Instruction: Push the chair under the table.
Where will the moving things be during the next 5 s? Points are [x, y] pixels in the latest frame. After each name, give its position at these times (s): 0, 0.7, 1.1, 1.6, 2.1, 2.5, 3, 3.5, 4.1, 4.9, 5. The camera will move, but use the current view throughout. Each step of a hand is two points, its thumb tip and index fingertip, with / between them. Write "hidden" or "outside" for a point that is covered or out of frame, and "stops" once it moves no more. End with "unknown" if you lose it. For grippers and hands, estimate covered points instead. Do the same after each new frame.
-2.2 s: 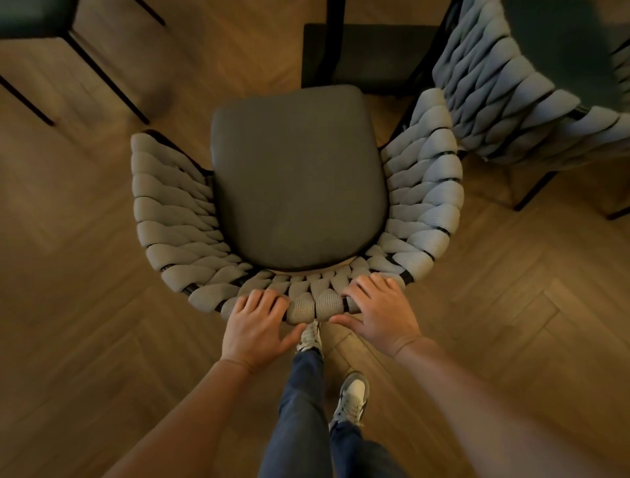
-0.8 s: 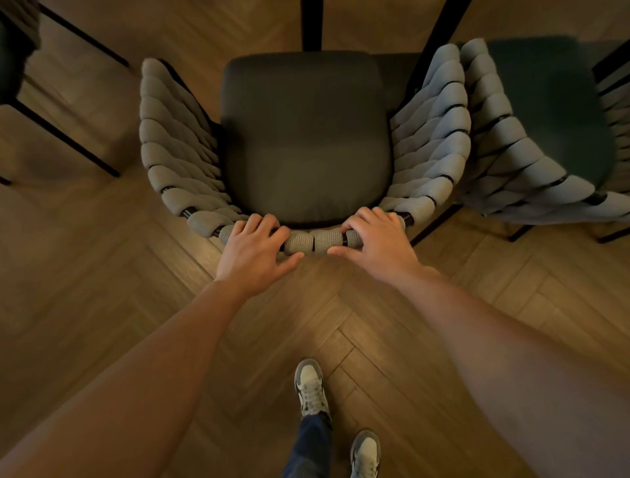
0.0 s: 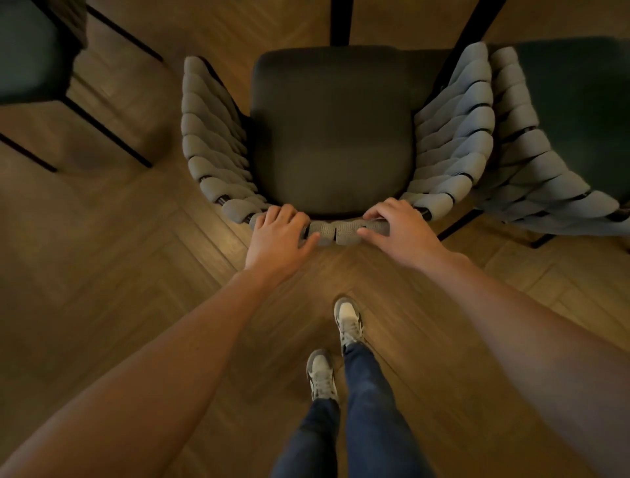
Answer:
woven chair with grey seat: [333, 146] [354, 163] stops
woven chair with green seat: [31, 49] [31, 49] [31, 49] [31, 49] [31, 49] [31, 49] [31, 49] [31, 49] [31, 49] [43, 71] [47, 73]
left hand: [317, 229]/[307, 218] [131, 181]/[137, 186] outside outside outside outside outside outside outside outside outside
right hand: [357, 227]/[363, 217] [190, 167]/[195, 168] [55, 122]/[55, 124] [10, 26]/[15, 31] outside outside outside outside outside outside outside

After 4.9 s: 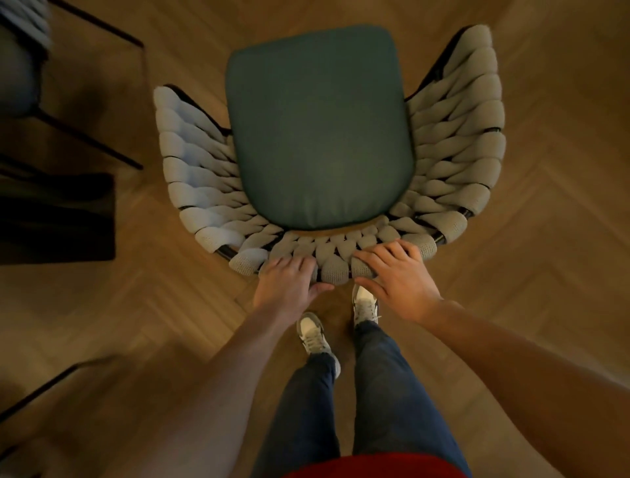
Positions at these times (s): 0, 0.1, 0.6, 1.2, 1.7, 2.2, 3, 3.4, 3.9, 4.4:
woven chair with green seat: [325, 148] [318, 143] [265, 128] [251, 118] [261, 137] [281, 153] [283, 148] [259, 154] [210, 156] [180, 155]
left hand: [332, 281]/[309, 264] [334, 272]/[310, 257] [328, 221]/[304, 225] [339, 179]/[320, 193] [396, 136]/[368, 165] [424, 129]/[399, 153] [355, 223]/[366, 241] [342, 225]/[353, 236] [282, 220]/[297, 229] [242, 218]/[261, 229]
right hand: [357, 275]/[359, 253] [359, 264]/[358, 243] [347, 205]/[337, 185] [357, 159]/[341, 147] [398, 121]/[375, 120] [422, 112]/[392, 112] [375, 37]/[376, 31] [343, 41]/[348, 35] [270, 38]/[270, 24] [226, 39]/[229, 37]

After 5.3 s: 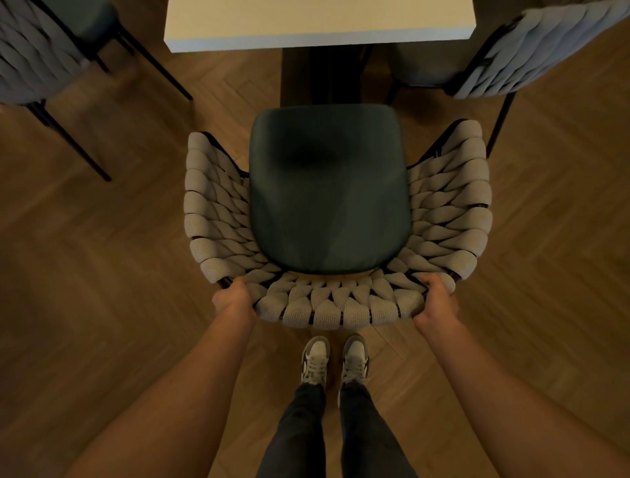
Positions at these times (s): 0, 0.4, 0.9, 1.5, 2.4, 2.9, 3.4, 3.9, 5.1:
woven chair with green seat: [333, 207] [328, 204] [328, 204] [325, 206] [341, 197] stops
woven chair with green seat: [51, 37] [51, 37] [51, 37] [51, 37] [51, 37] [51, 37] [51, 37] [51, 37] outside
left hand: [243, 277]/[235, 287] [234, 271]/[227, 282] [230, 273]/[227, 284] [227, 275]/[222, 284] [206, 291]/[210, 292] [78, 281]/[87, 278] outside outside outside
right hand: [413, 276]/[422, 277] [403, 274]/[414, 275] [404, 277]/[411, 276] [397, 279]/[408, 280] [413, 272]/[437, 261] [173, 269]/[179, 261] [14, 213]/[23, 206] outside outside

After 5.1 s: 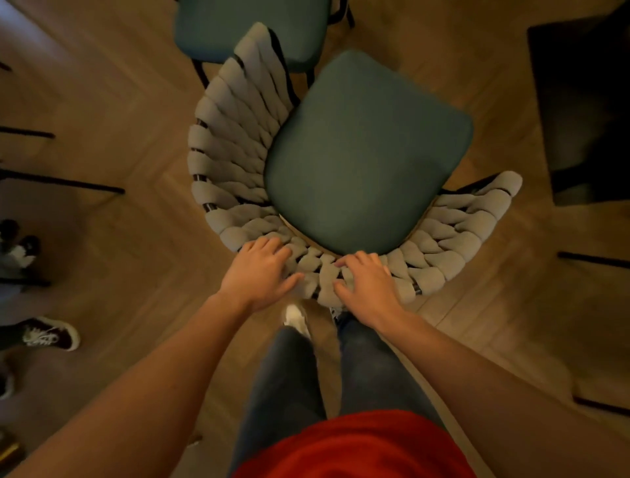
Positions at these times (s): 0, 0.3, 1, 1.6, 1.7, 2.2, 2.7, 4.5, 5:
woven chair with green seat: [354, 172] [352, 172] [344, 182] [393, 236] [401, 239] [405, 241] [404, 230] [513, 178] [529, 176]
left hand: [303, 274]/[289, 257] [284, 278]/[279, 253] [259, 285]/[260, 263] [268, 289]/[286, 271] [277, 283]/[297, 268] [283, 269]/[302, 248] [304, 178]/[294, 172] unknown
right hand: [333, 280]/[336, 263] [314, 279]/[322, 266] [275, 298]/[309, 291] [282, 313]/[314, 314] [287, 307]/[318, 310] [335, 320]/[358, 326] [353, 325]/[351, 338] [495, 230]/[479, 248] [526, 219]/[506, 238]

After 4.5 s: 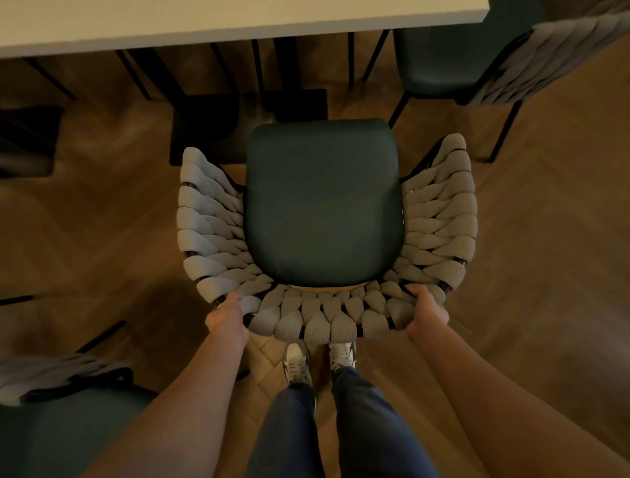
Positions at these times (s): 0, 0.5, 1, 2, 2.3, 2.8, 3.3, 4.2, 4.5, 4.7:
woven chair with green seat: [325, 222] [319, 202] [317, 200] [323, 203] stops
woven chair with green seat: [59, 424] [59, 424] [59, 424] [59, 424] [59, 424] [59, 424] [59, 424] [59, 424] [89, 433] [94, 435]
right hand: [405, 288]/[415, 295] [393, 258]/[405, 268] [387, 257]/[399, 268] [407, 266]/[399, 273] [355, 315]/[347, 320] [231, 412]/[226, 419] outside outside outside outside

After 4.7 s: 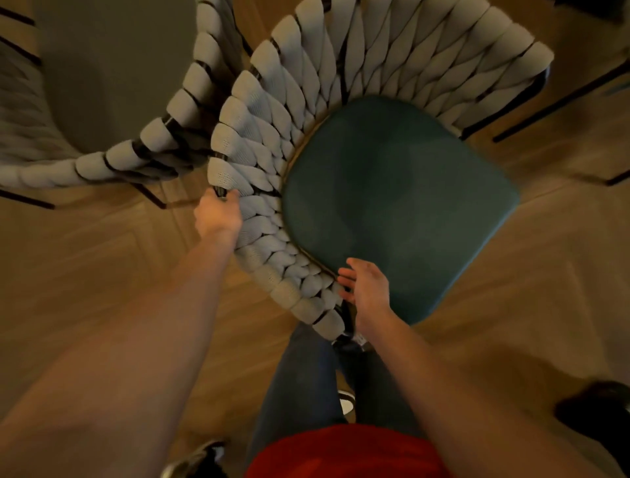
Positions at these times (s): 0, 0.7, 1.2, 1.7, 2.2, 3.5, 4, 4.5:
woven chair with green seat: [374, 192] [449, 173] [449, 181] [439, 173] [423, 148] [435, 141] [443, 94] [464, 37]
left hand: [233, 188]/[228, 199] [368, 256]/[357, 268] [361, 129]/[326, 125] [337, 139]/[312, 138] [345, 189]/[320, 199] [367, 225]/[361, 201] [422, 182]/[407, 164] [487, 99]/[456, 93]
right hand: [352, 262]/[348, 262] [460, 283]/[456, 284] [429, 289]/[419, 303] [437, 288]/[426, 296] [525, 243]/[519, 257] [390, 241]/[402, 232] [448, 193]/[451, 183] [512, 106]/[507, 104]

